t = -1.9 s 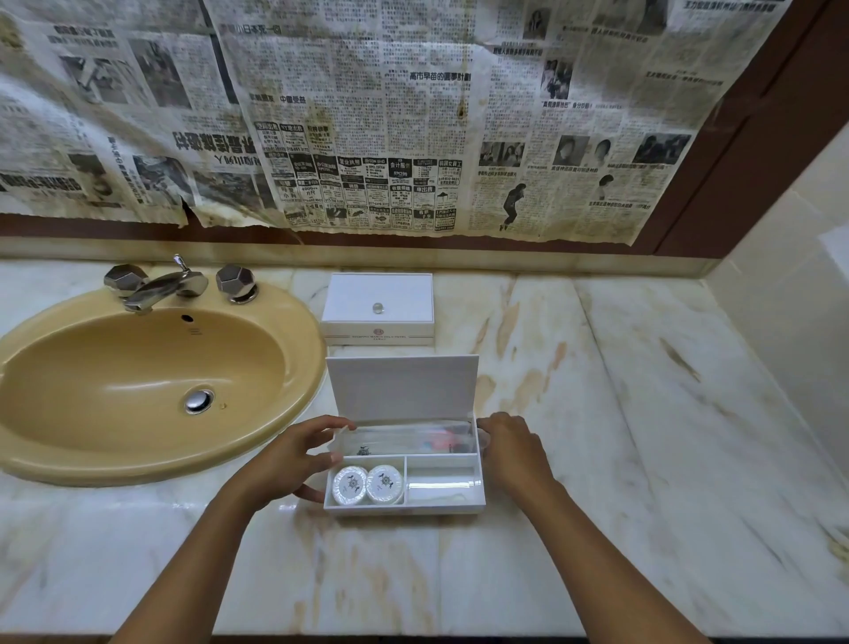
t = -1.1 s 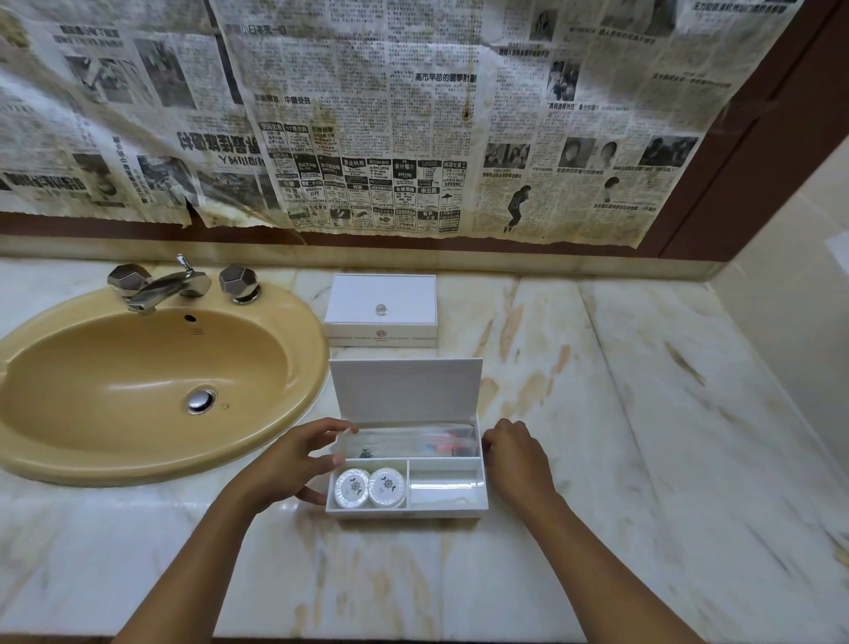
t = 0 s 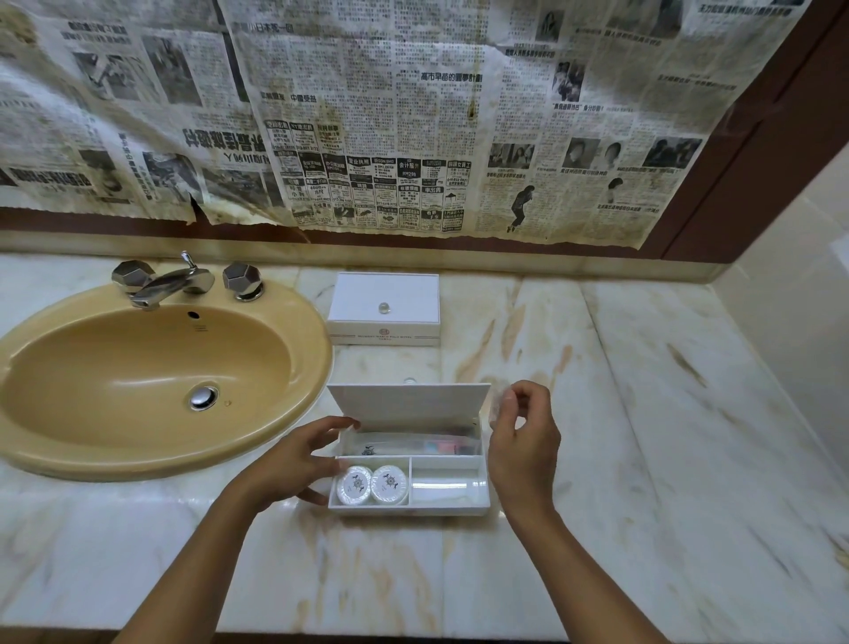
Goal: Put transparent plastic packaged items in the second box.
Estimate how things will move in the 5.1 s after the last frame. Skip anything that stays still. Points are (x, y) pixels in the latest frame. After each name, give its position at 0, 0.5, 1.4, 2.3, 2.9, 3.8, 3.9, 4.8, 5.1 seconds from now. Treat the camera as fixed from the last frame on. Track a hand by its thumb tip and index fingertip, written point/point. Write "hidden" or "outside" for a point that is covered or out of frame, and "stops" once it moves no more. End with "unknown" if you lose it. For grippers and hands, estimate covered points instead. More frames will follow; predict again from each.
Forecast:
clear-wrapped floss pick: (501, 402) (447, 441) (429, 474) (445, 487) (445, 487) (445, 487) hidden hidden hidden
clear-wrapped floss pick: hidden hidden hidden hidden (509, 465) (460, 420) (443, 456) (429, 483) (444, 487)
right hand: (510, 391)/(504, 392) (446, 438)/(444, 443) (433, 460)/(428, 471) (526, 467)/(510, 462) (531, 464)/(505, 447) (475, 429)/(468, 431) (455, 453)/(445, 458) (450, 462)/(430, 459) (502, 441)/(484, 432)

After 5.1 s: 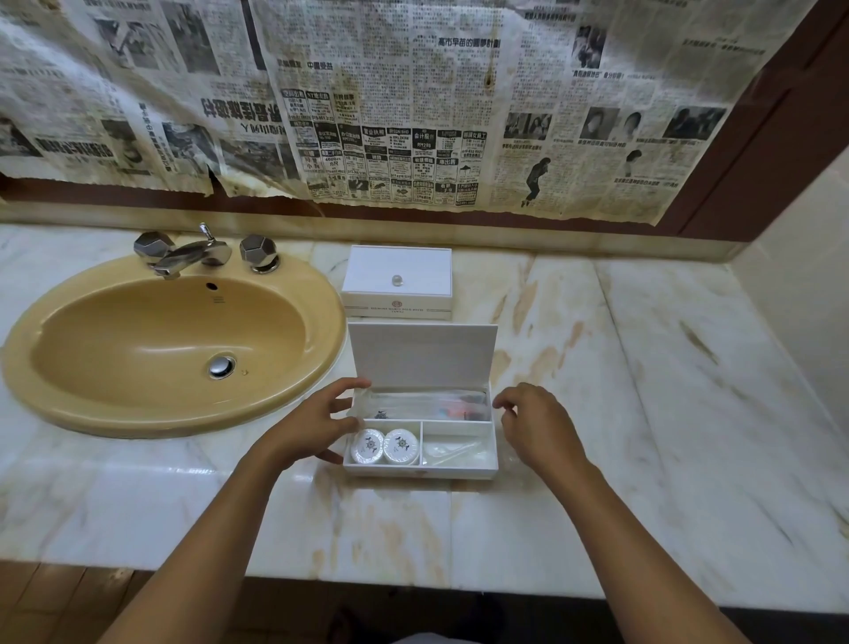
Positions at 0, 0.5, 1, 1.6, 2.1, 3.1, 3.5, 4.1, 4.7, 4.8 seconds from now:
clear-wrapped floss pick: hidden hidden hidden hidden (512, 448) (470, 407) (435, 447) (436, 449) hidden hidden
right hand: (511, 408)/(494, 400) (528, 445)/(507, 445) (532, 439)/(510, 428) (529, 429)/(507, 419) (533, 443)/(519, 446) (478, 405)/(471, 411) (457, 446)/(438, 442) (444, 444)/(442, 456) (523, 424)/(505, 406) (523, 445)/(504, 421)

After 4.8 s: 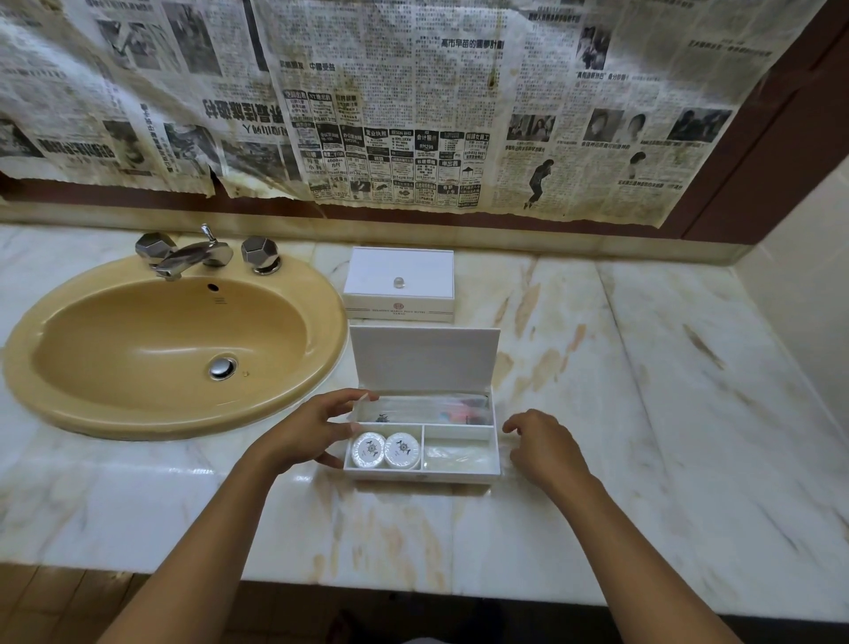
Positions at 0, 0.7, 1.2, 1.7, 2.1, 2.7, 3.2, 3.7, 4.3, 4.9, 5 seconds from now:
clear-wrapped floss pick: hidden (509, 458) (512, 449) (484, 400) (441, 441) (432, 452) hidden hidden hidden hidden hidden
clear-wrapped floss pick: hidden hidden hidden hidden hidden hidden hidden hidden (509, 435) (462, 409) (448, 424)
right hand: (525, 449)/(506, 425) (525, 459)/(507, 451) (505, 457)/(515, 440) (493, 397)/(489, 406) (465, 438)/(451, 439) (442, 452)/(441, 462) (482, 397)/(474, 398) (516, 463)/(504, 438) (521, 428)/(510, 430) (473, 399)/(465, 403) (460, 416)/(452, 421)

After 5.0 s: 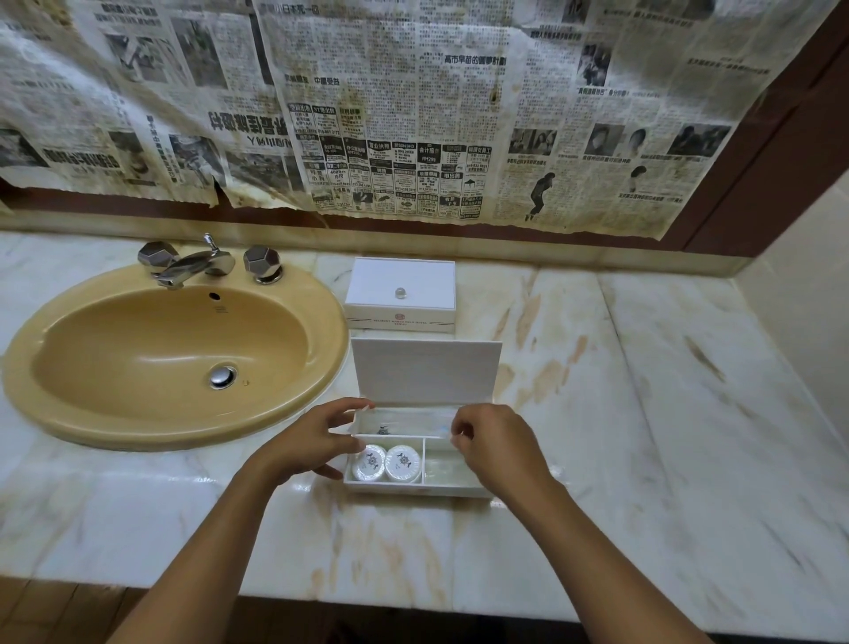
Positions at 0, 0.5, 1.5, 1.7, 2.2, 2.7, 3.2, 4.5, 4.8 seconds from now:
clear-wrapped floss pick: (450, 437) (437, 463) hidden hidden hidden hidden hidden hidden hidden
clear-wrapped floss pick: hidden hidden hidden (509, 454) (499, 413) (452, 443) (441, 464) hidden hidden
right hand: (462, 429)/(454, 435) (440, 455)/(442, 457) (517, 436)/(511, 418) (527, 464)/(513, 446) (519, 409)/(508, 404) (465, 428)/(450, 426) (462, 459)/(447, 459) (527, 461)/(510, 449) (529, 447)/(514, 449)

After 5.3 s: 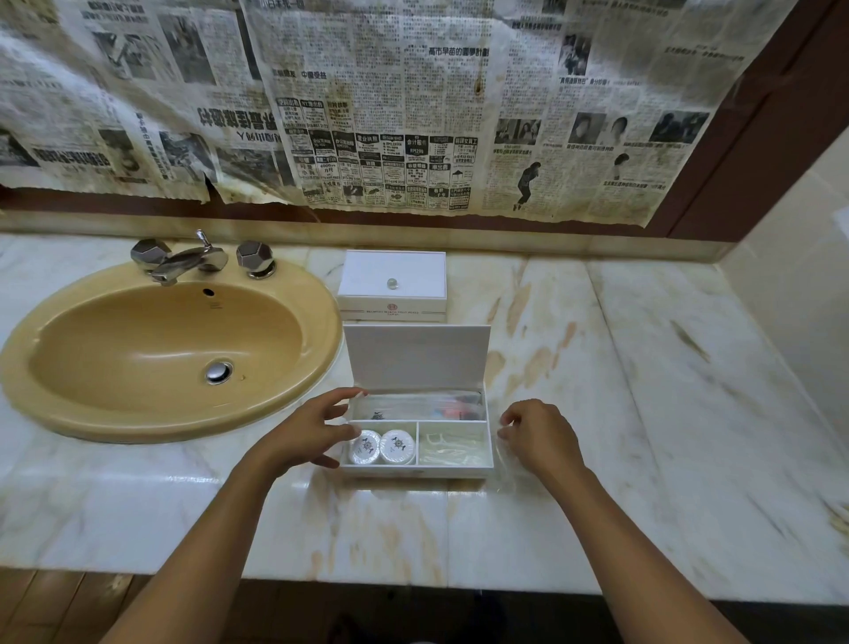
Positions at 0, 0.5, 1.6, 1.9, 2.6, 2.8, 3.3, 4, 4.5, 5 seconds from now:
clear-wrapped floss pick: (504, 428) (472, 394) hidden hidden hidden hidden hidden hidden hidden hidden
clear-wrapped floss pick: hidden hidden hidden hidden (507, 427) (508, 405) (435, 431) (433, 444) hidden hidden
right hand: (509, 424)/(504, 422) (485, 393)/(474, 388) (459, 403)/(453, 406) (509, 413)/(507, 412) (520, 427)/(509, 427) (515, 398)/(508, 403) (449, 431)/(439, 435) (437, 431)/(434, 440) (520, 431)/(508, 404) (529, 437)/(511, 433)

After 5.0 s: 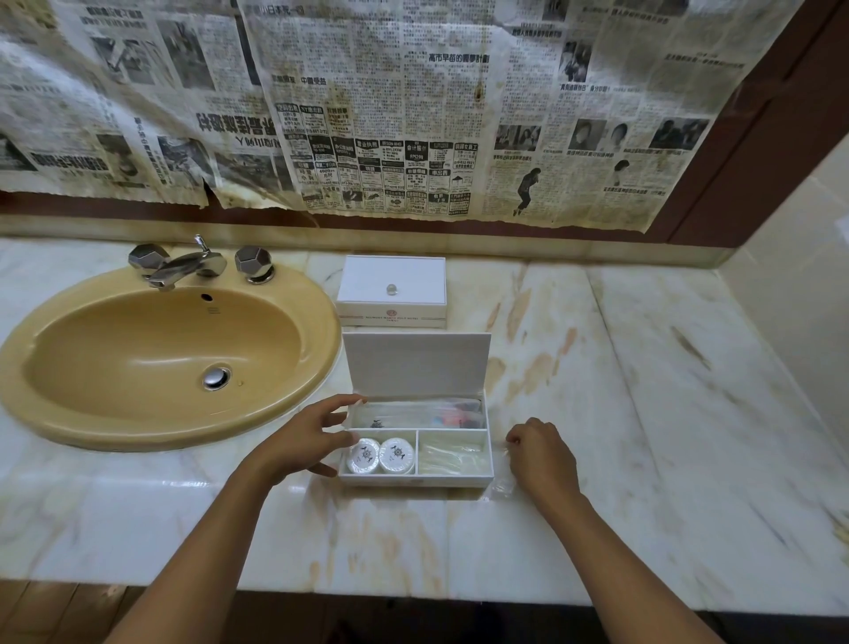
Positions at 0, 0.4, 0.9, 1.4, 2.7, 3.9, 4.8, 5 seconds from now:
clear-wrapped floss pick: (508, 445) (510, 401) (447, 441) (433, 452) hidden hidden hidden hidden
clear-wrapped floss pick: hidden hidden hidden hidden (509, 451) (431, 454) hidden hidden
right hand: (530, 445)/(511, 441) (525, 401)/(519, 408) (462, 435)/(452, 443) (445, 443)/(448, 460) (527, 452)/(519, 453) (451, 459)/(450, 480) (476, 413)/(470, 417) (510, 431)/(499, 419)

